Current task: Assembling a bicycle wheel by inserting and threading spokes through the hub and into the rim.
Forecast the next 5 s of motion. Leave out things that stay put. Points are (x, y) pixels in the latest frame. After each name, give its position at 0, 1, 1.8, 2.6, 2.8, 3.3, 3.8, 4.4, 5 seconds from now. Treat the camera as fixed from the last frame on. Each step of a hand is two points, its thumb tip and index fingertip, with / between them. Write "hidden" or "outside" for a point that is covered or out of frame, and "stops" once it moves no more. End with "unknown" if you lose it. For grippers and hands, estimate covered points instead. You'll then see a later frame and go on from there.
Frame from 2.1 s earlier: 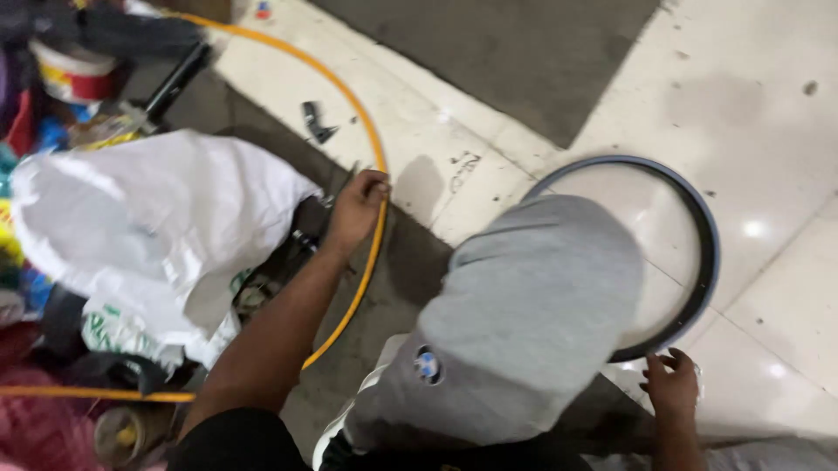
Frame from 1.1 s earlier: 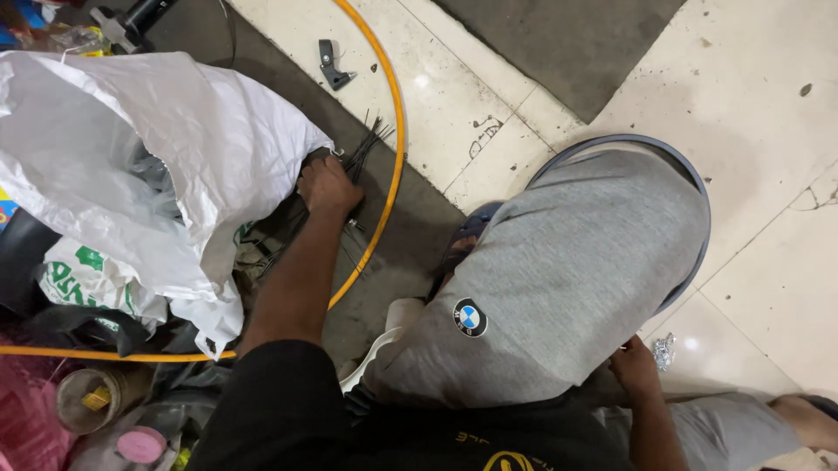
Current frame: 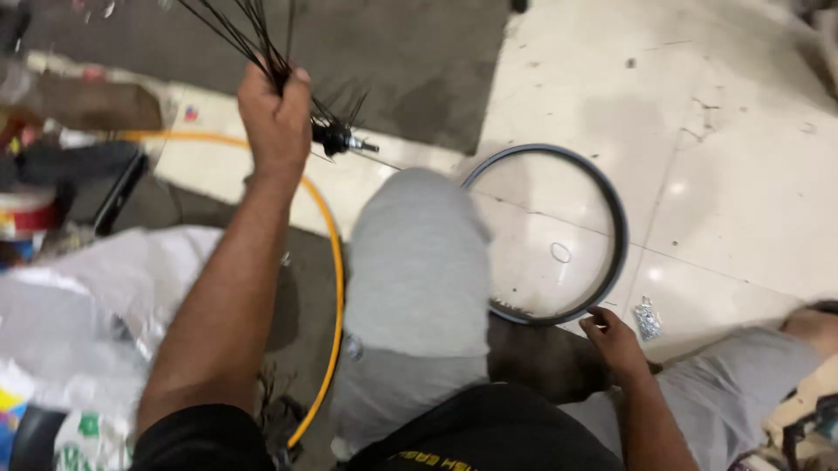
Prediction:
black bicycle hub with spokes: (327, 133) (806, 246) (796, 242) (791, 205) (791, 204) (787, 212) (836, 244) (794, 224) (799, 220)
left hand: (297, 73)/(293, 78) (829, 103)/(802, 113) (835, 121)/(806, 133) (834, 84)/(779, 120) (829, 69)/(788, 106) outside/(765, 130) outside/(810, 160) outside/(783, 133) outside/(795, 122)
right hand: (583, 320)/(591, 310) (750, 347)/(755, 335) (726, 347)/(738, 339) (753, 338)/(744, 328) (742, 323)/(740, 310) (675, 302)/(713, 276) (661, 294)/(647, 278) (648, 302)/(633, 301) (636, 283)/(629, 281)

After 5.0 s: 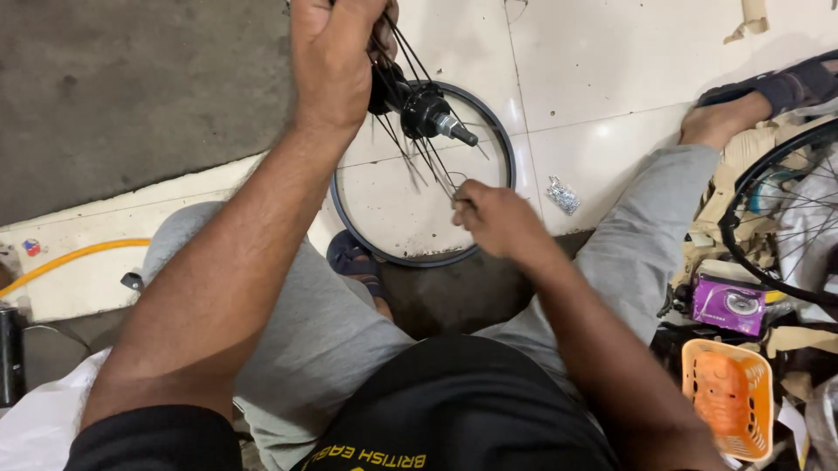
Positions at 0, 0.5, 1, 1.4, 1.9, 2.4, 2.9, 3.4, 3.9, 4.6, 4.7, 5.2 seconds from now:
black bicycle hub with spokes: (411, 105) (398, 114) (416, 141) (378, 114) (405, 150) (411, 155) (406, 162) (414, 165) (416, 160) (414, 166) (417, 165) (419, 159)
left hand: outside/(385, 25) (389, 4)/(382, 50) (409, 22)/(415, 53) (341, 4)/(350, 22) (395, 101)/(395, 105) (380, 150)/(388, 155) (426, 201)/(424, 211) (423, 206)/(422, 207) (417, 200)/(407, 198) (417, 197)/(417, 211) stops
right hand: (460, 205)/(459, 205) (474, 203)/(482, 181) (426, 227)/(393, 145) (399, 226)/(390, 212) (419, 216)/(426, 220) (415, 217)/(420, 223) (413, 232)/(414, 217) (422, 184)/(418, 191) (423, 184)/(417, 190) (420, 190)/(421, 199) (424, 196)/(425, 205) (475, 176)/(474, 162)

